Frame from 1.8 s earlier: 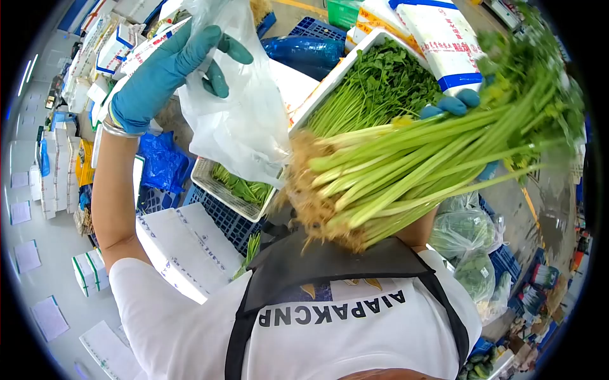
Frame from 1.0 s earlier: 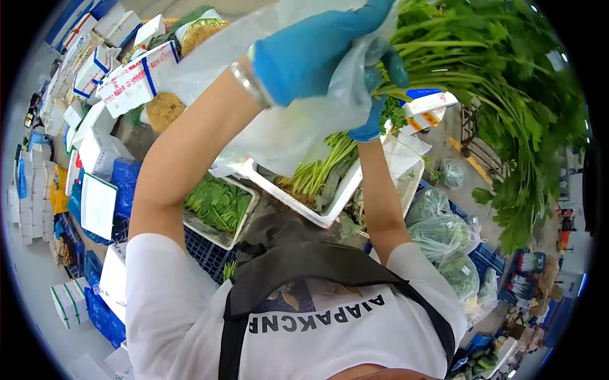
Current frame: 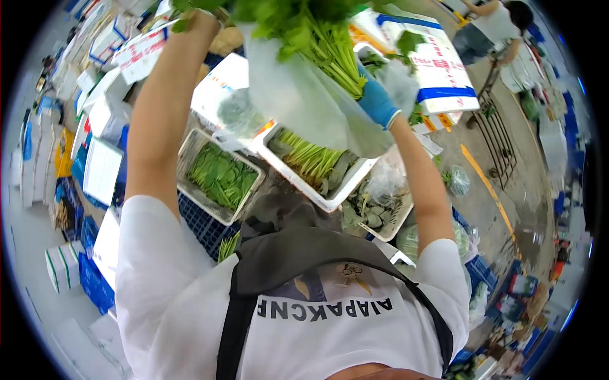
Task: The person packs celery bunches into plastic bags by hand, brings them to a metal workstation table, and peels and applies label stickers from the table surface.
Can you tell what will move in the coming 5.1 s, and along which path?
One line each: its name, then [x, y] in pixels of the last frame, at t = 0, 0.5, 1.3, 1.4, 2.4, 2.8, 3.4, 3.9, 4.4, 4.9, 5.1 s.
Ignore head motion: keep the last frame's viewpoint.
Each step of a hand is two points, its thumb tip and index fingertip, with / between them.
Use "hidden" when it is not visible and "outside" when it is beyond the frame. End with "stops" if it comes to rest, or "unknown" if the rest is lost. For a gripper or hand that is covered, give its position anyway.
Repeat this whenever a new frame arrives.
translucent plastic bag: [304, 104] [280, 136] [222, 99] [228, 98] [225, 90] stops
large celery bunch: [328, 52] [277, 103] [223, 99] [226, 95] [239, 99] stops
large celery bunch: [319, 155] [319, 155] [319, 155] [319, 155] [319, 155] [319, 155] [358, 109] [347, 116] [348, 89] [336, 111] [338, 112]
dark green liner sheet: [338, 171] [338, 171] [338, 171] [338, 171] [291, 125] [294, 122] [332, 140] [299, 120] stops
left hand: outside [171, 49]/[181, 43] [179, 100]/[182, 99] [181, 102]/[181, 100] [282, 145]/[276, 144] [289, 137]/[286, 139] [329, 167]/[325, 167] [275, 124]/[273, 123] [352, 139]/[341, 143] [335, 163]/[321, 139] [335, 163]/[319, 141]
right hand: [350, 92]/[349, 65] [308, 118]/[307, 117] [246, 96]/[246, 81] [262, 107]/[264, 96] [313, 143]/[320, 156] [315, 140]/[323, 151] [328, 152]/[350, 154] [326, 154]/[341, 153] [347, 147]/[344, 145] [340, 164]/[330, 164] [352, 160]/[339, 161]

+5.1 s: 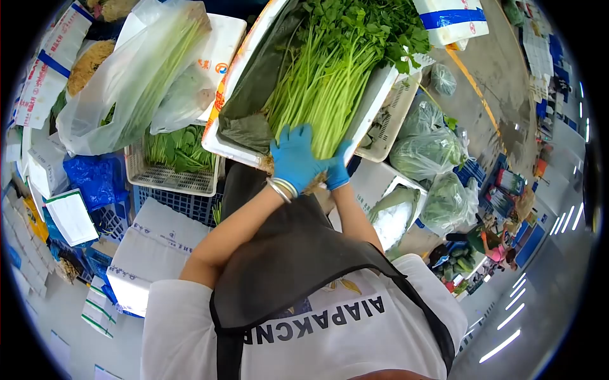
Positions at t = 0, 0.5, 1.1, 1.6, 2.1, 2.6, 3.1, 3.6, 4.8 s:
large celery bunch: [328, 85] [354, 98] [324, 113] [324, 114] [316, 119] [344, 98] [322, 102] [321, 98] [354, 105]
left hand: [332, 157]/[300, 122] [362, 176]/[334, 125] [292, 151]/[286, 135] [297, 152]/[286, 135] [272, 136]/[268, 134] [337, 174]/[303, 129] [304, 150]/[300, 134] [292, 145]/[283, 126] [353, 176]/[330, 145]
right hand: [351, 135]/[328, 127] [371, 123]/[339, 114] [345, 130]/[340, 125] [320, 114]/[329, 118] [349, 126]/[358, 122] [342, 134]/[328, 125] [326, 125]/[311, 121] [316, 114]/[302, 114] [364, 125]/[329, 113]

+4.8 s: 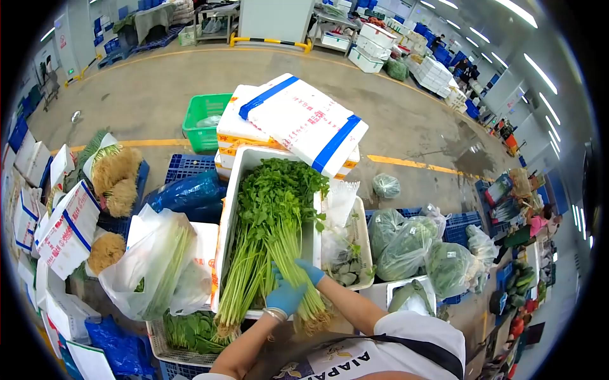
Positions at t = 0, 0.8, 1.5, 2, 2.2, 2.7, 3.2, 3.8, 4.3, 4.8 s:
translucent plastic bag: [150, 266] [150, 266] [152, 278] [153, 299] [148, 289] [154, 263] [151, 279] [125, 273] hidden hidden
large celery bunch: [169, 269] [169, 269] [147, 276] [140, 266] [140, 266] hidden hidden hidden hidden hidden
large celery bunch: [287, 252] [352, 224] [174, 224] [127, 237] [129, 228] [154, 287] [165, 286] [136, 267] hidden hidden
left hand: [305, 291]/[286, 282] [259, 263]/[236, 249] [108, 282]/[111, 275] [131, 310]/[141, 309] [101, 297]/[109, 288] [108, 307]/[110, 297] [111, 306]/[111, 300] unknown
right hand: [298, 260]/[279, 264] [355, 248]/[327, 226] [177, 202]/[170, 194] [124, 234]/[122, 229] [128, 238]/[126, 228] [171, 263]/[154, 267] [176, 268]/[166, 263] [157, 195]/[154, 183] unknown

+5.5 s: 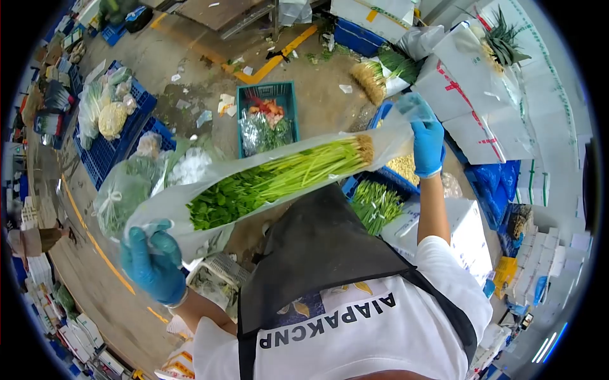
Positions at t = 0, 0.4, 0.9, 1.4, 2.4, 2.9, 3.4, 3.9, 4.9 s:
translucent plastic bag: [271, 180] [333, 93] [285, 23] outside outside stops
large celery bunch: [281, 177] [333, 90] [286, 25] outside outside stops
left hand: [131, 229]/[147, 220] [267, 20]/[277, 26] outside outside outside outside outside unknown
right hand: [413, 114]/[409, 97] [425, 39]/[421, 31] outside outside outside outside outside outside outside

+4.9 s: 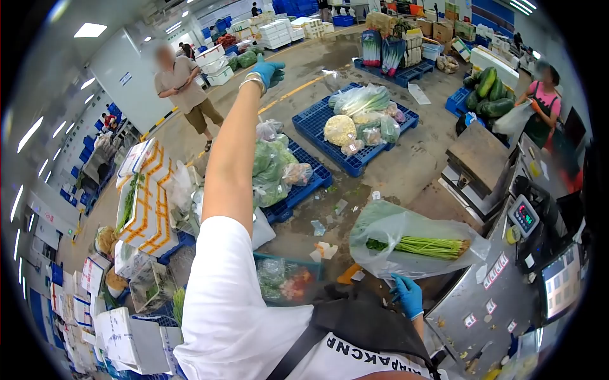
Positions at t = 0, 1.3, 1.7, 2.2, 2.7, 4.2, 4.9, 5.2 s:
left hand: [283, 63]/[275, 63] [421, 265]/[410, 226] [376, 235]/[370, 224] [310, 345]/[298, 341] [228, 379]/[223, 376] [119, 247]/[118, 246] [110, 230]/[111, 235] [118, 229]/[120, 233]
right hand: [398, 281]/[395, 276] [443, 270]/[438, 271] [425, 253]/[427, 252] [358, 324]/[345, 313] [295, 312]/[297, 307] [163, 235]/[166, 239] [122, 209]/[124, 213] [119, 217]/[124, 220]

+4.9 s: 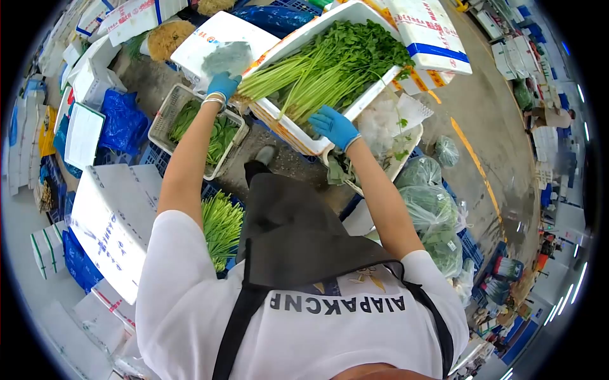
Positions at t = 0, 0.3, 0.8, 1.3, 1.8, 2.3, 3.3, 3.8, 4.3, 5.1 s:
small celery bunch: [300, 68] [293, 70] [341, 75] [365, 82] [396, 192] [396, 281] [386, 280] [374, 306] [337, 353] outside
left hand: [241, 76]/[230, 76] [263, 100]/[255, 99] [279, 72]/[281, 80] [322, 119]/[338, 125] [351, 282]/[361, 283] [349, 318]/[350, 315] [352, 306]/[353, 303] [350, 330]/[349, 328] [304, 372]/[302, 370] outside
right hand: [327, 109]/[319, 108] [295, 82]/[295, 87] [320, 102]/[313, 106] [336, 142]/[338, 132] [308, 275]/[333, 271] [303, 299]/[322, 293] [330, 309]/[340, 301] [328, 326]/[331, 326] [285, 362]/[292, 362] outside

